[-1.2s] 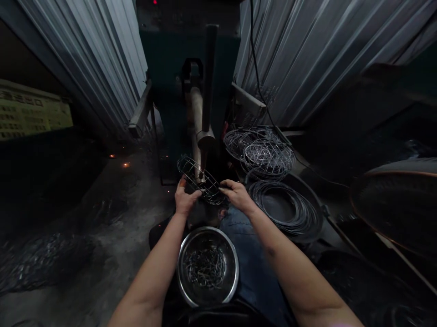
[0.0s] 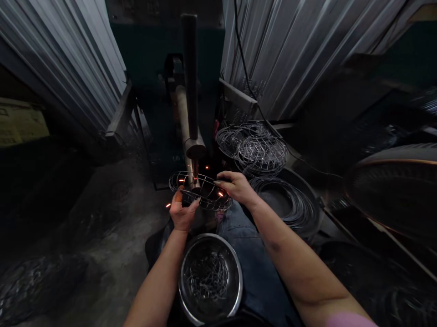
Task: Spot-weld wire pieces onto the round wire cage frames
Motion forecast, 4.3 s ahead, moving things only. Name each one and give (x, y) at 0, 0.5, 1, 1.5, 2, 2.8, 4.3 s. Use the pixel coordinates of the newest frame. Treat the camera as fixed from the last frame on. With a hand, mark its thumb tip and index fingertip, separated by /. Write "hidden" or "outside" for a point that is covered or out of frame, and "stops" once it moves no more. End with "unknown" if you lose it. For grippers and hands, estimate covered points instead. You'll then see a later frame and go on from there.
left hand: (197, 198)/(183, 187) (196, 197)/(183, 190) (197, 197)/(186, 193) (197, 197)/(187, 195) (195, 198)/(187, 198) (195, 198)/(193, 199) (196, 200)/(204, 202)
right hand: (216, 183)/(216, 183) (209, 179)/(206, 180) (218, 181)/(218, 182) (214, 178)/(213, 178) (207, 178)/(205, 178) (215, 179)/(214, 178) (217, 182)/(216, 180)

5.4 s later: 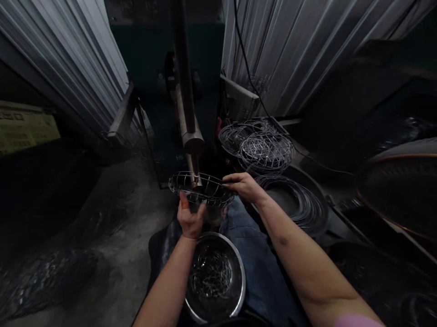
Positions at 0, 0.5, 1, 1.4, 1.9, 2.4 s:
round wire cage frame: (201, 188) (201, 187) (197, 192) (195, 195) (196, 189) (198, 189)
right hand: (222, 187)/(221, 184) (221, 186)/(221, 183) (218, 185)/(214, 179) (220, 194)/(220, 187) (218, 182)/(217, 182) (216, 181)/(217, 183)

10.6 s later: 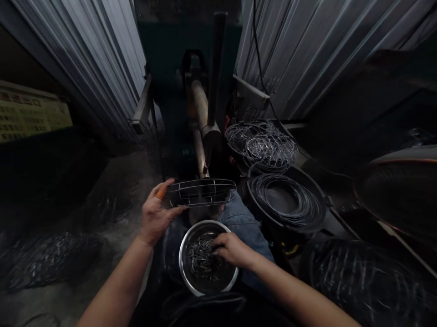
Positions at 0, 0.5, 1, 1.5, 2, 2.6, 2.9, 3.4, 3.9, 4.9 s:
round wire cage frame: (199, 192) (203, 176) (199, 174) (199, 174) (193, 167) (194, 165) (191, 163) (191, 164) (189, 164) (190, 159)
short wire pieces: hidden hidden (251, 178) (235, 171) (233, 187) (213, 183) (208, 177) (174, 209) (210, 180) (206, 171)
left hand: (185, 204)/(173, 181) (190, 189)/(178, 177) (177, 171)/(175, 177) (178, 181)/(167, 169) (181, 180)/(169, 176) (181, 173)/(164, 166) (178, 171)/(161, 164) (178, 171)/(161, 165) (176, 173)/(161, 166) (176, 165)/(164, 163)
right hand: (214, 254)/(206, 251) (222, 254)/(216, 252) (252, 175)/(257, 176) (238, 159)/(243, 168) (232, 192)/(237, 191) (213, 184)/(210, 185) (209, 180)/(207, 182) (176, 214)/(170, 218) (213, 181)/(212, 181) (207, 172)/(206, 172)

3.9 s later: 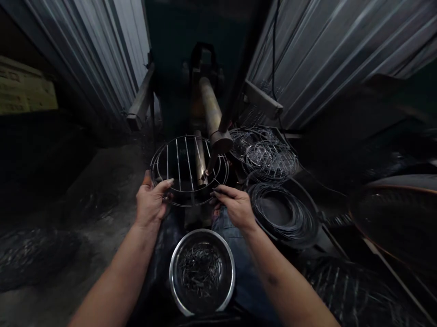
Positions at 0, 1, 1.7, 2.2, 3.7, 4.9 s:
round wire cage frame: (189, 170) (190, 164) (192, 164) (191, 167) (195, 161) (194, 164)
short wire pieces: (212, 191) (208, 180) (209, 180) (211, 180) (207, 177) hidden
left hand: (174, 180)/(156, 168) (175, 171)/(161, 165) (176, 167)/(160, 160) (175, 168)/(160, 162) (179, 166)/(166, 159) (173, 163)/(164, 161)
right hand: (215, 193)/(214, 192) (209, 181)/(207, 180) (210, 182)/(207, 181) (215, 184)/(212, 185) (207, 178)/(206, 177) (199, 254)/(192, 253)

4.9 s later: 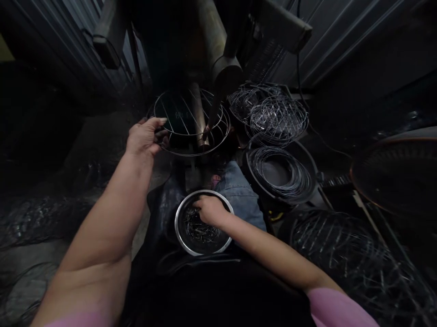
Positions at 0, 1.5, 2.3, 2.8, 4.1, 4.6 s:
short wire pieces: hidden (205, 140) (205, 139) (210, 139) (206, 149) (208, 153)
left hand: (165, 120)/(155, 117) (174, 125)/(161, 124) (174, 123)/(161, 123) (177, 119)/(162, 119) (178, 127)/(164, 132) (183, 127)/(168, 131)
right hand: (200, 210)/(194, 210) (204, 142)/(204, 143) (206, 141)/(205, 142) (207, 138)/(206, 141) (209, 157)/(207, 155) (210, 157)/(213, 160)

